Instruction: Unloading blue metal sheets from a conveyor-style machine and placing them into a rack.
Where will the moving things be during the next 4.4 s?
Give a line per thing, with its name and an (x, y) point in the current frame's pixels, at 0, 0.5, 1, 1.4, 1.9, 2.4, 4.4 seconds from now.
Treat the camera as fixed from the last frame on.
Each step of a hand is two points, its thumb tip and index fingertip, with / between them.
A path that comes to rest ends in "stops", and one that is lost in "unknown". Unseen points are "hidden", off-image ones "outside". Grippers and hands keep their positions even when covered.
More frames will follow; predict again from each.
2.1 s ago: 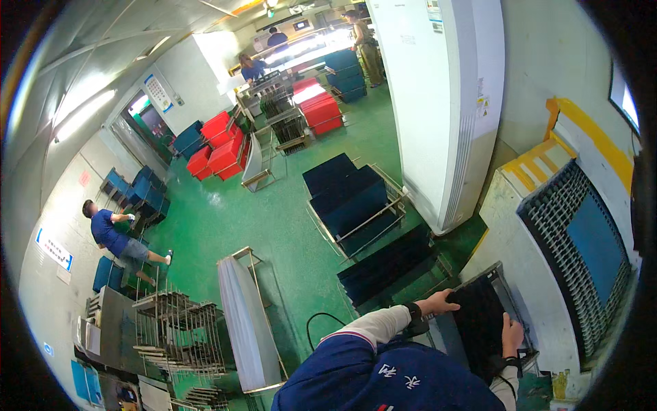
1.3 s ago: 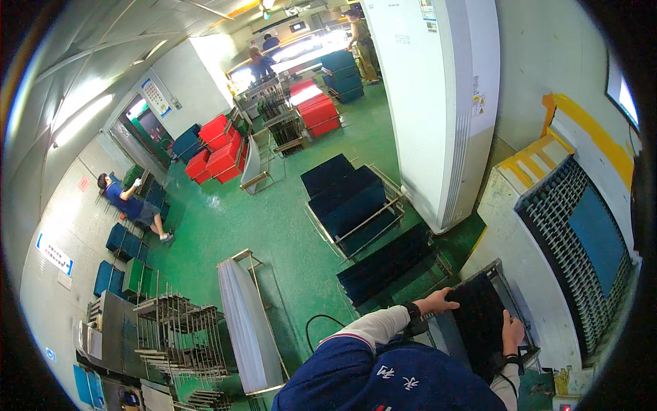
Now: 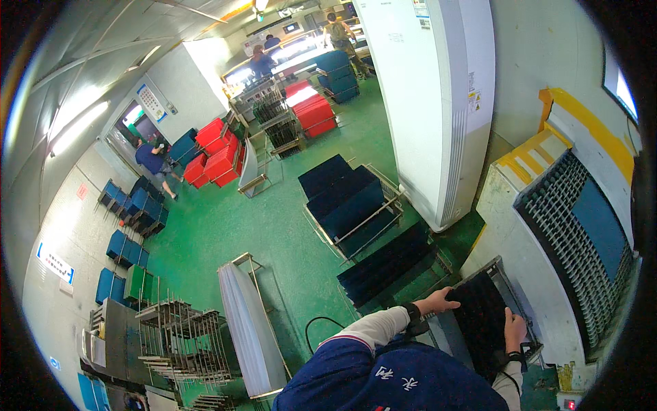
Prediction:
left hand: (458, 305)/(451, 287) (457, 304)/(450, 288) (458, 305)/(451, 287) (459, 305)/(452, 290) (459, 307)/(453, 291) (450, 304)/(445, 291) (477, 298)/(470, 274)

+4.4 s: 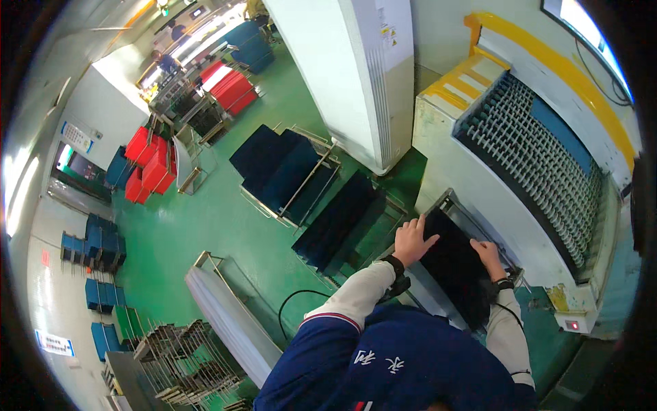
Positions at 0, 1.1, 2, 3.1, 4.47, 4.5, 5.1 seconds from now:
blue rectangular metal sheet: hidden (469, 239) (547, 181) (557, 141) stops
blue rectangular metal sheet: hidden hidden hidden hidden (465, 259) (463, 259) (477, 254)
left hand: (435, 237)/(420, 214) (434, 239)/(418, 217) (432, 238)/(417, 217) (431, 239)/(417, 216) (420, 231)/(408, 212) (420, 231)/(408, 212) (424, 235)/(413, 213)
right hand: (471, 241)/(477, 251) (483, 238)/(488, 245) (566, 228)/(566, 231) (553, 192)/(545, 195) (458, 250)/(462, 251) (457, 251)/(460, 251) (469, 246)/(472, 247)

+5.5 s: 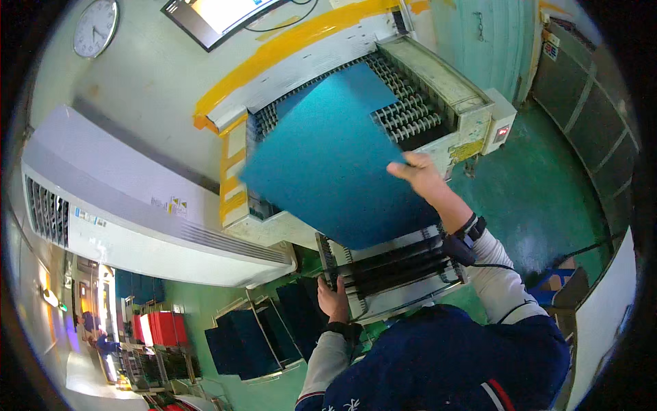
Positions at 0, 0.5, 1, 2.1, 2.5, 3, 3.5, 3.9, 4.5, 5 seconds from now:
blue rectangular metal sheet: (339, 166) (358, 176) (351, 156) (249, 225) (260, 226) (264, 221) (278, 205) (224, 237) stops
right hand: (389, 171)/(387, 168) (398, 191)/(395, 189) (383, 193)/(383, 197) (385, 176)/(385, 182) (385, 172)/(386, 178) (385, 168)/(384, 174) (385, 160)/(384, 168) (379, 216)/(384, 220) (383, 250)/(394, 243) (389, 250)/(396, 241)

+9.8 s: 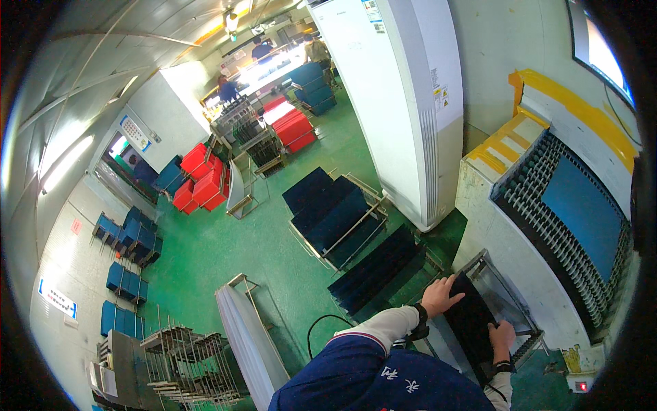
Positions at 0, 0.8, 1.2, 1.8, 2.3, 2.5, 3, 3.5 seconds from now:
blue rectangular metal sheet: hidden hidden hidden hidden hidden (480, 319) (524, 290) (567, 264)
right hand: (490, 326)/(499, 327) (490, 326)/(499, 327) (491, 325)/(499, 327) (491, 325)/(499, 327) (488, 329)/(496, 330) (491, 327)/(498, 328) (554, 317)/(560, 314) (558, 308)/(556, 307)

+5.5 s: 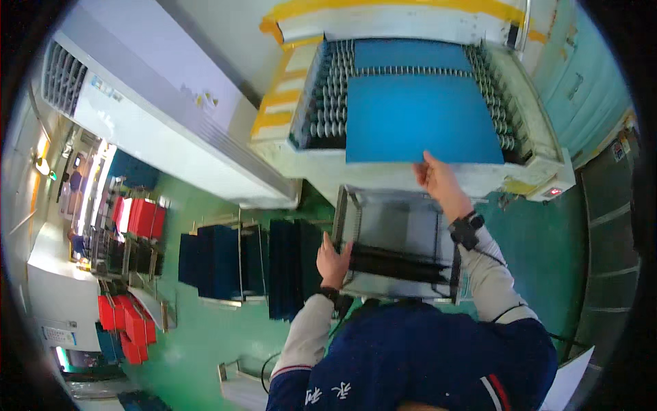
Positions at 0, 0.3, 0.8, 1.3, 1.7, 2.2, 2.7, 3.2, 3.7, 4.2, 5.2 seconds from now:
blue rectangular metal sheet: (419, 118) (397, 105) stops
left hand: (350, 244)/(325, 234) (350, 243)/(324, 234) (352, 241)/(325, 232) (354, 239)/(326, 230) (355, 237)/(326, 228) (360, 238)/(332, 229) (354, 237)/(337, 237) (357, 236)/(346, 243) (353, 237)/(343, 242) (354, 238)/(341, 243) (354, 243)/(339, 247)
right hand: (426, 151)/(420, 162) (403, 194)/(406, 205) (401, 250)/(408, 247) (404, 240)/(411, 238) (408, 235)/(416, 233) (415, 230)/(426, 225) (412, 233)/(422, 228) (414, 233)/(421, 227) (408, 240)/(417, 232) (405, 243)/(413, 235) (403, 247)/(411, 240)

